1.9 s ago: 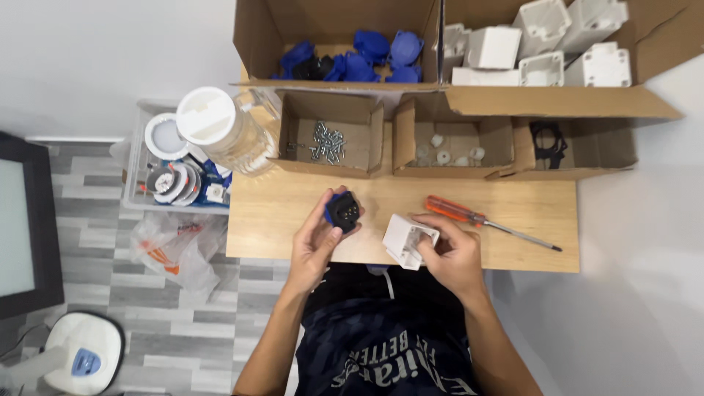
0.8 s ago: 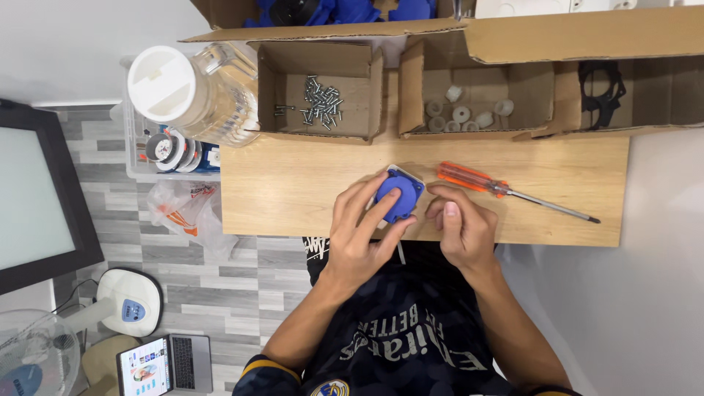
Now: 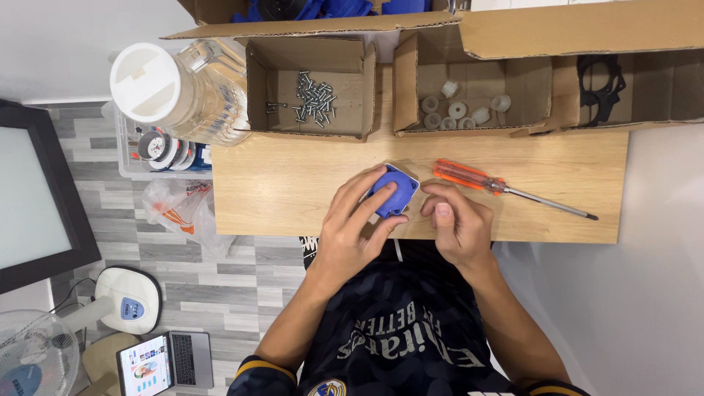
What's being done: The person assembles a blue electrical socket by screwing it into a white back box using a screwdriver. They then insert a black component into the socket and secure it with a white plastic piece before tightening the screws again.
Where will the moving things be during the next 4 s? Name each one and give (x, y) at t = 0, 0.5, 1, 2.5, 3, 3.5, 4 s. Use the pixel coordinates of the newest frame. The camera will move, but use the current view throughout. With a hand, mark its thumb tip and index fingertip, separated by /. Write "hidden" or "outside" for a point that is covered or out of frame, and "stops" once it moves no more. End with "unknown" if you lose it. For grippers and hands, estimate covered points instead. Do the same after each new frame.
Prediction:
blue socket with black terminal: (392, 194) (392, 190) (391, 197) (390, 215) (389, 214) (386, 215) (385, 225)
white back box: (404, 178) (403, 176) (403, 186) (388, 199) (386, 198) (384, 199) (390, 203)
small white plastic plug: hidden hidden hidden (438, 211) (419, 214) stops
left hand: (409, 215)/(396, 184) (404, 204)/(397, 183) (395, 208)/(395, 190) (406, 234)/(399, 201) (403, 229)/(396, 200) (401, 229)/(392, 200) (401, 238)/(390, 214)
right hand: (444, 200)/(422, 191) (440, 199)/(420, 191) (448, 135)/(450, 119) (432, 223)/(435, 213) (419, 219)/(416, 208) stops

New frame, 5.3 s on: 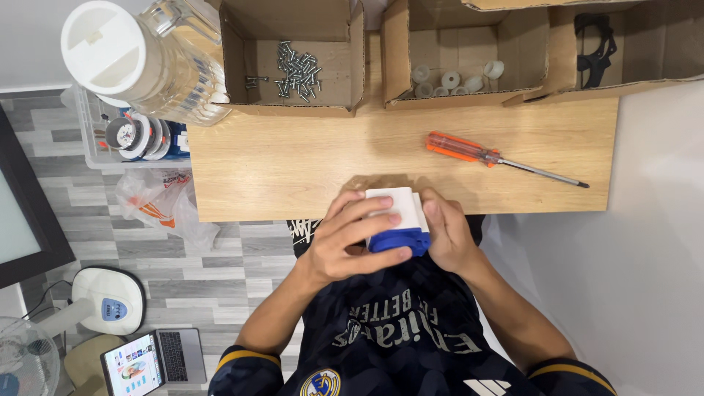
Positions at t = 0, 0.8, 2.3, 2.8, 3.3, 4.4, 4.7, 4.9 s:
blue socket with black terminal: (398, 241) (383, 230) (378, 187) (376, 188) (376, 188) (374, 193) stops
white back box: (396, 208) (383, 197) (373, 170) (372, 170) (370, 171) hidden hidden hidden
orange-handled screwdriver: (499, 160) (499, 160) (507, 109) (344, 50) (426, 62) (519, 191) (519, 194) (517, 201)
small silver screw: hidden hidden hidden hidden (253, 38) (368, 176) (362, 187) (360, 196)
left hand: (400, 248)/(409, 257) (391, 236)/(390, 234) (396, 204)/(386, 177) (396, 202)/(388, 176) (386, 213)/(374, 176) (374, 185)/(369, 170) (369, 197)/(371, 183) (365, 205)/(367, 194)
right hand: (436, 202)/(421, 224) (417, 205)/(406, 209) (622, 159)/(595, 88) (346, 67)/(366, 53) (463, 85)/(530, 68) (576, 213)/(617, 205) (577, 215)/(617, 201) (581, 219)/(619, 209)

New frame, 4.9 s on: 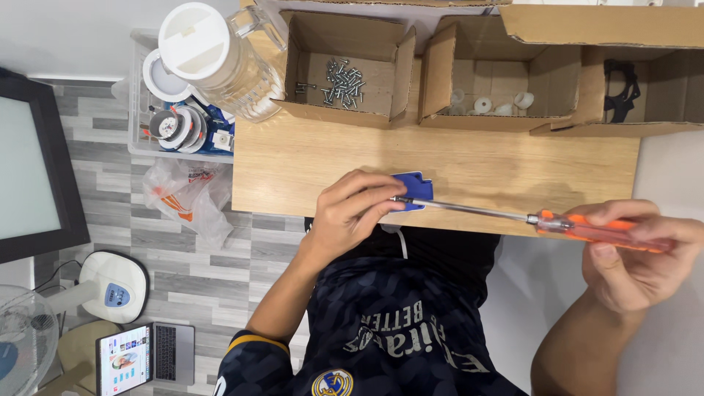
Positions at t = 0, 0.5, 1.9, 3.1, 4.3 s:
orange-handled screwdriver: (539, 222) (541, 240) (480, 148) (509, 160) (501, 171)
small silver screw: (393, 198) (388, 226) (425, 180) (438, 181) hidden
left hand: (400, 204)/(403, 194) (399, 227)/(397, 218) (435, 218)/(426, 176) (446, 220)/(443, 175) (445, 219)/(441, 173)
right hand: (603, 243)/(641, 235) (616, 260)/(589, 220) (443, 160)/(486, 88) (463, 153)/(510, 101) (444, 139)/(487, 111)

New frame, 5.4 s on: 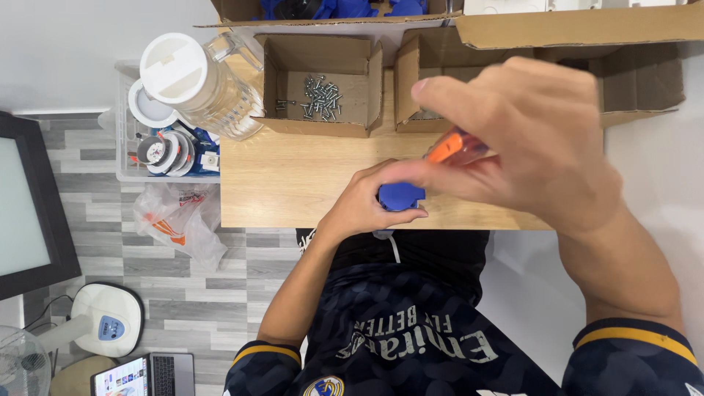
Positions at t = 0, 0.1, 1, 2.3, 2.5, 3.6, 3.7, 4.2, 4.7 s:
orange-handled screwdriver: (453, 148) (451, 149) (448, 156) (444, 174) (447, 163) (477, 199) (497, 194) (481, 230) (493, 229)
left hand: (424, 216)/(419, 169) (425, 216)/(419, 173) (425, 215)/(415, 185) (422, 215)/(418, 175) (425, 217)/(418, 174) (423, 220)/(416, 175) (423, 222)/(419, 178) (425, 223)/(412, 183) (422, 217)/(410, 189)
right hand: (383, 180)/(433, 110) (410, 172)/(417, 106) (383, 156)/(415, 110) (388, 177)/(430, 122) (438, 181)/(407, 128) (483, 183)/(437, 206) (503, 190)/(456, 206) (474, 224)/(449, 192) (547, 254)/(500, 225)

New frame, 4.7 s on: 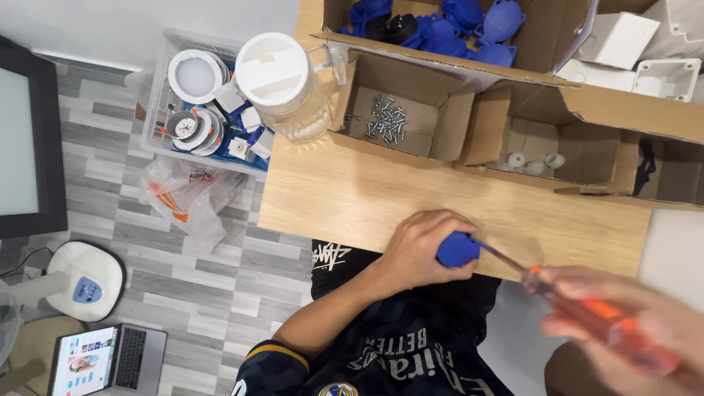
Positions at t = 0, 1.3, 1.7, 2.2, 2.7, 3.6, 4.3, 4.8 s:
orange-handled screwdriver: (561, 297) (643, 306) (507, 180) (483, 161) (479, 160) (605, 296) (575, 300) (552, 306)
small silver screw: hidden hidden hidden hidden hidden (464, 224) (442, 245) (424, 261)
left hand: (479, 264)/(474, 234) (478, 266)/(475, 230) (478, 265)/(478, 228) (480, 265)/(480, 227) (481, 266)/(479, 228) (479, 271)/(473, 237) (458, 265)/(459, 251) (429, 266)/(428, 259)
right hand: (621, 338)/(567, 293) (638, 346)/(654, 273) (491, 189)/(522, 169) (464, 159)/(475, 151) (463, 162)/(471, 151) (673, 329)/(656, 307) (626, 335)/(654, 321) (594, 341)/(629, 348)

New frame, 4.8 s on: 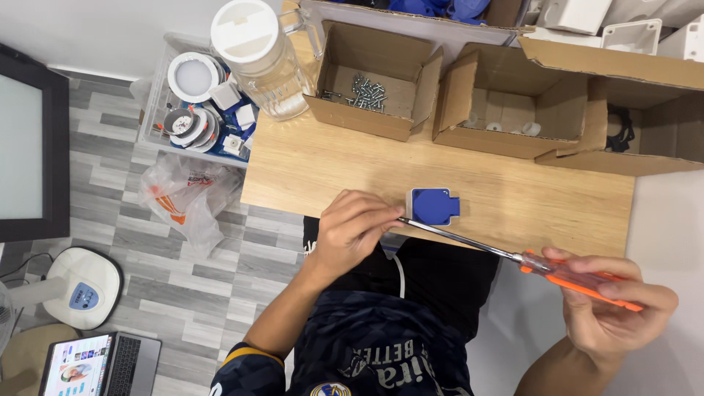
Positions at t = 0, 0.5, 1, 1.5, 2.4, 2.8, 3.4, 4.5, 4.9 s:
blue socket with black terminal: (435, 207) (435, 207) (435, 214) (433, 219) (433, 223) stops
white back box: (410, 204) (410, 204) (435, 195) hidden hidden hidden hidden hidden hidden
orange-handled screwdriver: (530, 262) (579, 281) (592, 243) (557, 215) (555, 200) (536, 197) (537, 199) (533, 220) (519, 215)
small silver screw: (399, 219) (426, 220) (462, 223) (456, 212) (462, 217) (472, 222) (467, 221) hidden hidden
left hand: (403, 221)/(401, 212) (433, 259)/(434, 235) (442, 234)/(436, 197) (464, 254)/(461, 192) (463, 249)/(464, 212) (466, 254)/(465, 212) (466, 248)/(464, 213) (464, 247)/(467, 209) (467, 248)/(463, 215)
right hand: (573, 293)/(608, 295) (659, 313)/(661, 280) (643, 255)/(696, 253) (572, 221)/(682, 208) (497, 175)/(589, 149) (526, 214)/(544, 132) (480, 171)/(546, 141) (453, 211)/(532, 178) (523, 230)/(518, 183)

